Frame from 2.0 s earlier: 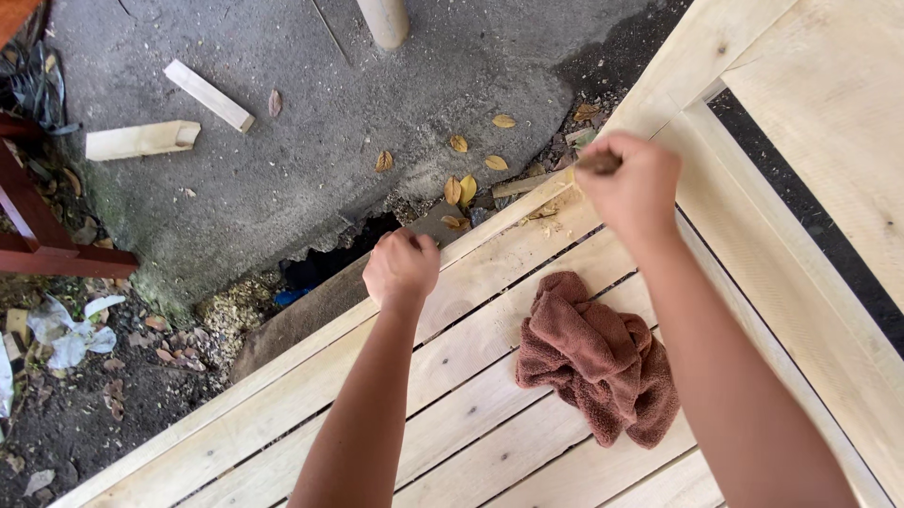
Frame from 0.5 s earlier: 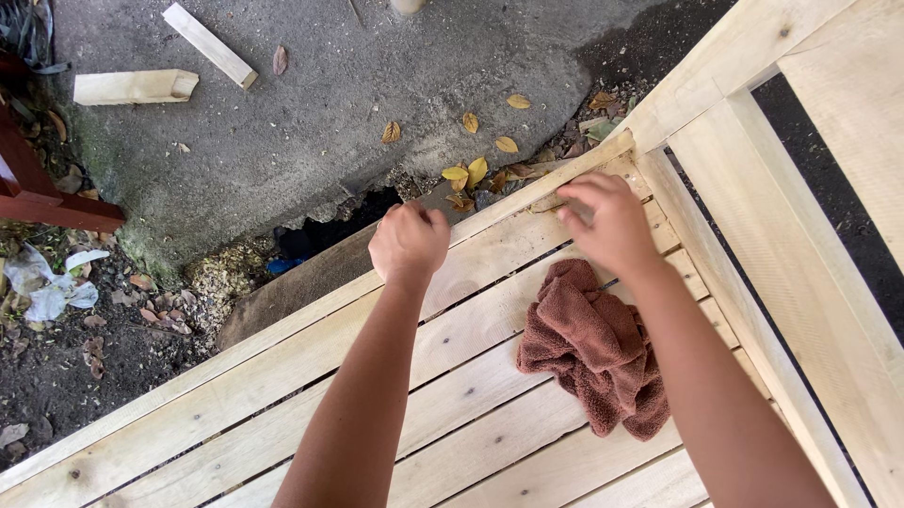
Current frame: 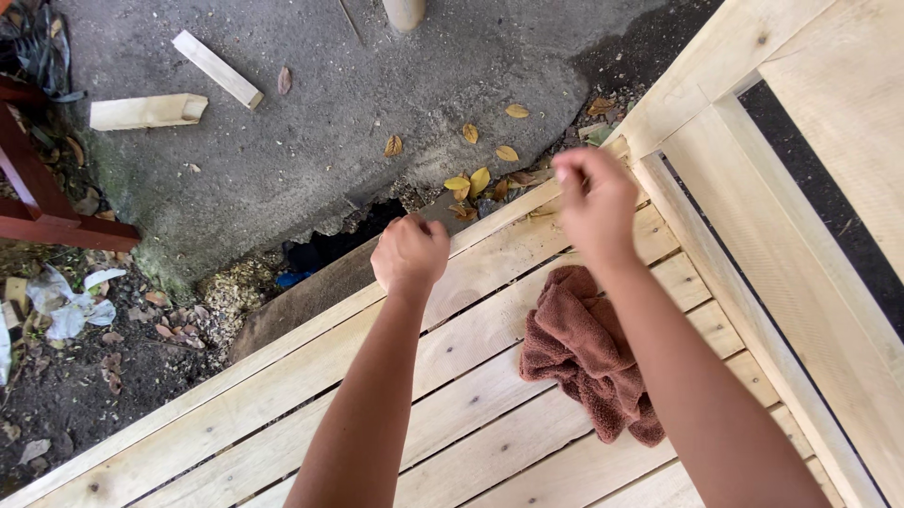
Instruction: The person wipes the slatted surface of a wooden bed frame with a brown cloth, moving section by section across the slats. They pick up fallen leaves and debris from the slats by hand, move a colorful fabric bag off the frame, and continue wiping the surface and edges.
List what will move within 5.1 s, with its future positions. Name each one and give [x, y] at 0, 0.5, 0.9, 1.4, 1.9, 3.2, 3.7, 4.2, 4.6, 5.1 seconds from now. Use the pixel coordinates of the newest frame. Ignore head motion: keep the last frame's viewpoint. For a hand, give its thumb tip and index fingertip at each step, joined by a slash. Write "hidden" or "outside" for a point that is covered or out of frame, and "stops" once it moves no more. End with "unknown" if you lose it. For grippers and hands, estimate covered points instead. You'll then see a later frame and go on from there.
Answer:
brown cloth: [586, 353] [586, 353] [586, 353] [586, 353] [586, 353] [582, 353] [522, 319] [518, 249] [519, 251] [486, 181]
left hand: [428, 225]/[426, 235] [428, 225]/[426, 237] [427, 223]/[425, 236] [428, 227]/[426, 240] [427, 227]/[425, 240] [426, 225]/[424, 237] [432, 226]/[435, 222] [339, 237]/[340, 217] [276, 279]/[273, 263] [456, 302]/[436, 271]
right hand: [560, 170]/[554, 167] [515, 240]/[549, 216] [544, 206]/[551, 211] [577, 239]/[578, 221] [591, 211]/[599, 216] [563, 345]/[526, 301] [475, 330]/[448, 316] [483, 221]/[469, 210] [498, 263]/[479, 252] [534, 203]/[509, 164]

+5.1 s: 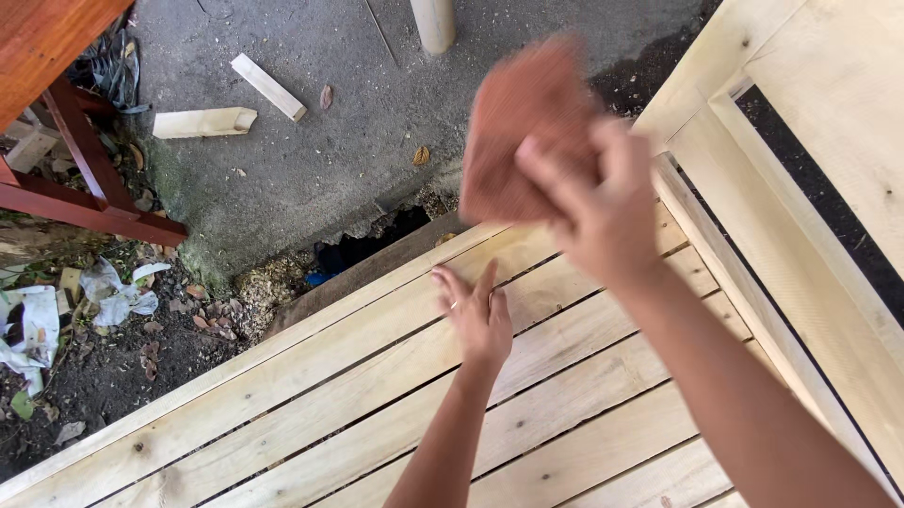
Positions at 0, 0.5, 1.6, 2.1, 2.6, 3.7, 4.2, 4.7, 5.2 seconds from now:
brown cloth: [530, 134] [422, 274] [536, 201] [611, 108] [587, 69] [607, 161] [618, 231] [663, 244] [662, 275]
left hand: [479, 299]/[461, 270] [377, 350]/[358, 333] [365, 250]/[322, 201] [428, 329]/[421, 296] [420, 311]/[410, 281] [436, 297]/[444, 268] [452, 229]/[453, 222] [472, 234]/[465, 234] [481, 235]/[474, 236]
right hand: [558, 194]/[538, 155] [408, 307]/[387, 299] [552, 265]/[528, 220] [605, 173]/[602, 130] [637, 149]/[646, 98] [609, 239]/[608, 198] [615, 263]/[608, 231] [747, 209]/[715, 190] [826, 271]/[813, 235]

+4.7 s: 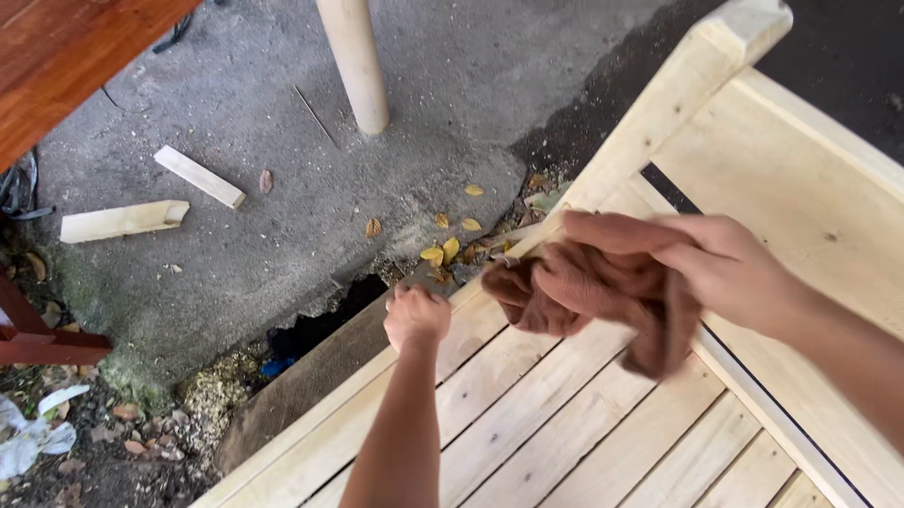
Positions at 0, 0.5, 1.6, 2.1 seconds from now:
brown cloth: [600, 286] [599, 308] [563, 299] [565, 294]
right hand: [654, 254]/[629, 241] [714, 289]/[698, 262] [571, 266]/[573, 246] [557, 257]/[564, 239]

